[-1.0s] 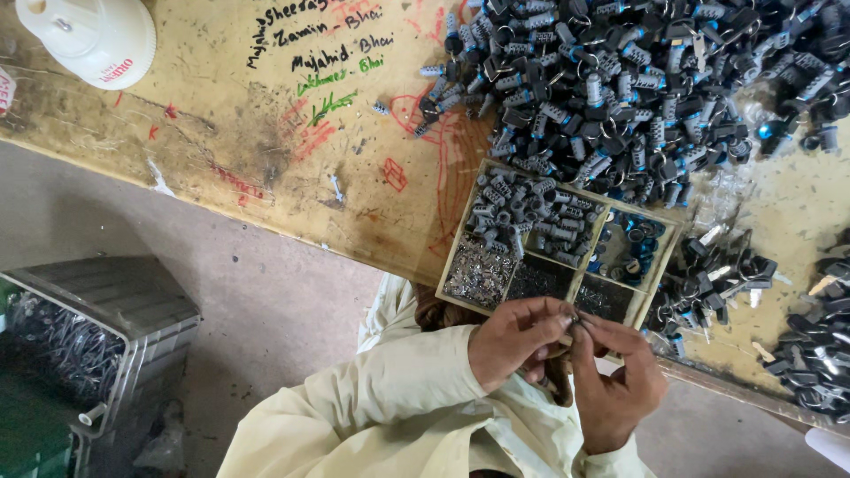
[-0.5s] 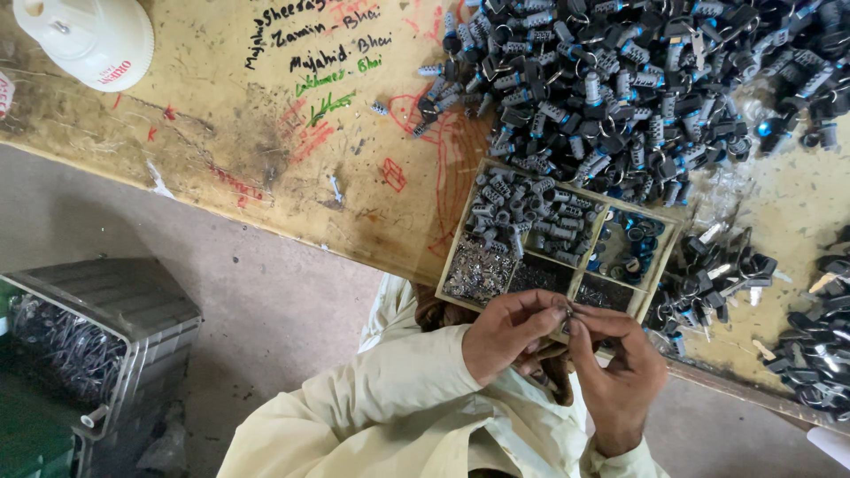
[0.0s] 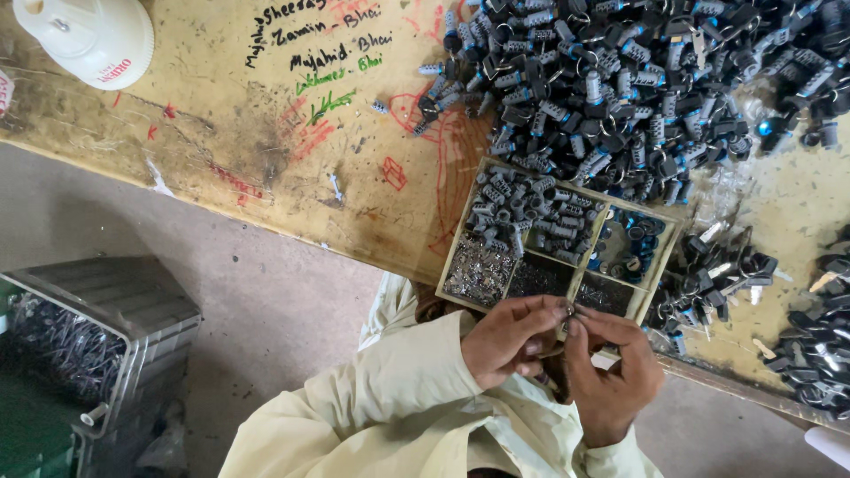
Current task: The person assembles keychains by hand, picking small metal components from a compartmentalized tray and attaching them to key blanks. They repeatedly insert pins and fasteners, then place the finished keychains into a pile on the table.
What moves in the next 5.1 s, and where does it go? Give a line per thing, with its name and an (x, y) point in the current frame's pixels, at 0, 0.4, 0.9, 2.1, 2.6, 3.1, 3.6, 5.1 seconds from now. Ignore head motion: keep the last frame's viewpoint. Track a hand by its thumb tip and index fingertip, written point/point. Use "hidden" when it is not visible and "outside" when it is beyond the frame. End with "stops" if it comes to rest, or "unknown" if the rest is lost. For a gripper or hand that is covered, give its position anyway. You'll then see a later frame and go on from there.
small metal lock part: (570, 313) (568, 310) (570, 310) hidden (509, 295) (521, 299) hidden hidden
grey lock cylinder: hidden hidden hidden hidden hidden (554, 230) (560, 329) (560, 351)
left hand: (555, 309)/(572, 315) (552, 311)/(565, 314) (556, 310)/(570, 311) (504, 323)/(510, 324) (511, 309)/(511, 296) (521, 312)/(521, 299) (542, 320)/(543, 312) (545, 362)/(560, 338)
right hand: (576, 317)/(590, 317) (577, 320)/(590, 321) (574, 321)/(590, 324) (513, 327)/(523, 321) (569, 236)/(582, 229) (565, 242)/(572, 226) (562, 336)/(582, 325) (546, 356)/(572, 352)

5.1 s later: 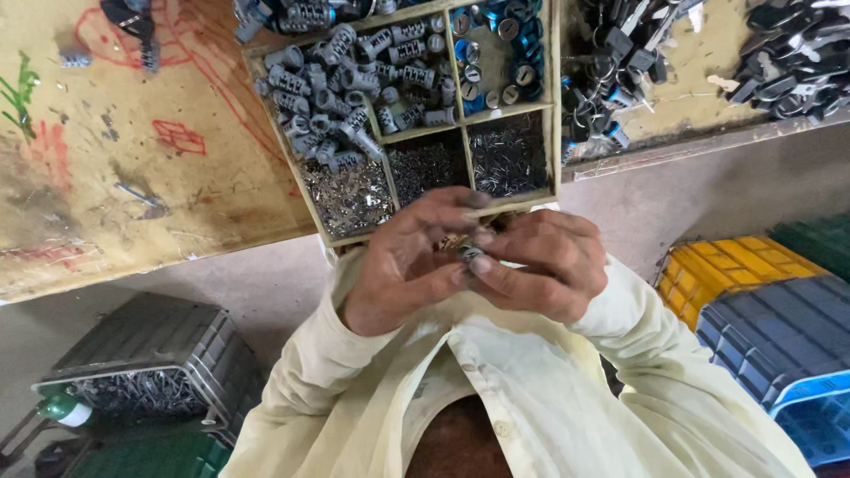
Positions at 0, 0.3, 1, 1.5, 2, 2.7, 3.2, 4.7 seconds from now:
grey lock cylinder: (471, 254) (422, 214) (476, 210) (475, 215) (495, 228) (524, 213) (570, 121) hidden
blue metal lock cap: hidden hidden (492, 201) (501, 201) (506, 225) (539, 212) (591, 121) hidden
left hand: (462, 275)/(465, 237) (428, 241)/(429, 214) (467, 232)/(478, 181) (469, 238)/(472, 204) (489, 246)/(490, 208) (529, 232)/(536, 198) (583, 143)/(585, 109) (426, 234)/(428, 206)
right hand: (461, 265)/(478, 257) (493, 134)/(500, 119) (505, 212)/(502, 198) (511, 207)/(516, 189) (518, 228)/(519, 208) (548, 211)/(559, 192) (621, 135)/(610, 110) (641, 121)/(669, 93)

